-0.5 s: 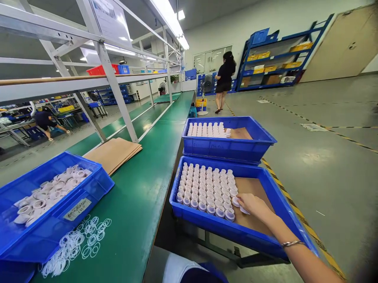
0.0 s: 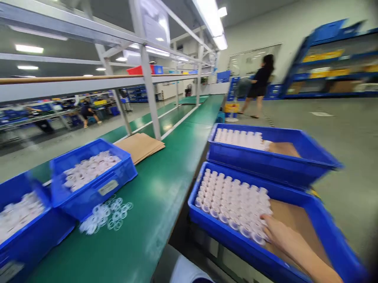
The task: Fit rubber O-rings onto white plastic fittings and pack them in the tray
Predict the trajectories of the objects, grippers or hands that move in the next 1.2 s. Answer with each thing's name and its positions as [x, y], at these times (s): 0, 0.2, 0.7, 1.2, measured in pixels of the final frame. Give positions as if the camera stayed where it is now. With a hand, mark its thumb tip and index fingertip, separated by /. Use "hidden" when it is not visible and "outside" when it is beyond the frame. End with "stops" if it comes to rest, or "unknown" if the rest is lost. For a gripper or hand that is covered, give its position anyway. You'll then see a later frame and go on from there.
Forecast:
white plastic fitting: hidden outside outside [126, 258]

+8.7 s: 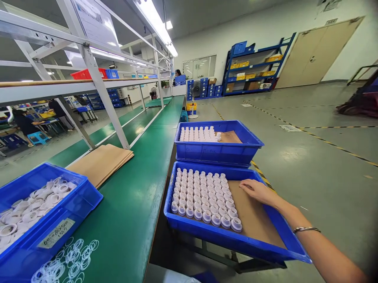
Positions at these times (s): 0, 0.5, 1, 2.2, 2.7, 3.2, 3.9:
white plastic fitting: hidden hidden [196, 182] [106, 229] stops
white plastic fitting: hidden hidden [199, 176] [113, 218] stops
right hand: [240, 185]/[238, 187] [225, 190]/[226, 190] [197, 182]/[198, 182] [167, 195]/[167, 195] [235, 207]/[233, 208] unknown

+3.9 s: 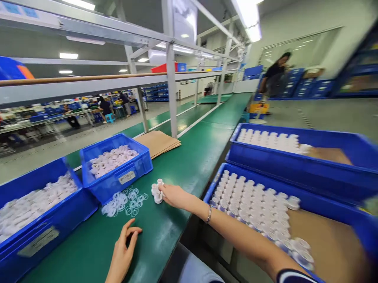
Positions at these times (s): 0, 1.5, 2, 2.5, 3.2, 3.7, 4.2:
white plastic fitting: hidden [242, 213] [158, 207] [160, 210] stops
white plastic fitting: hidden [248, 207] [165, 199] [168, 201] stops
left hand: [136, 232]/[134, 221] [135, 232]/[134, 222] [137, 233]/[136, 222] [145, 235]/[141, 222] [162, 231]/[155, 223] stops
right hand: [165, 197]/[160, 191] [247, 216]/[249, 219] [167, 206]/[161, 202] [212, 196]/[211, 198] [226, 209]/[217, 200] stops

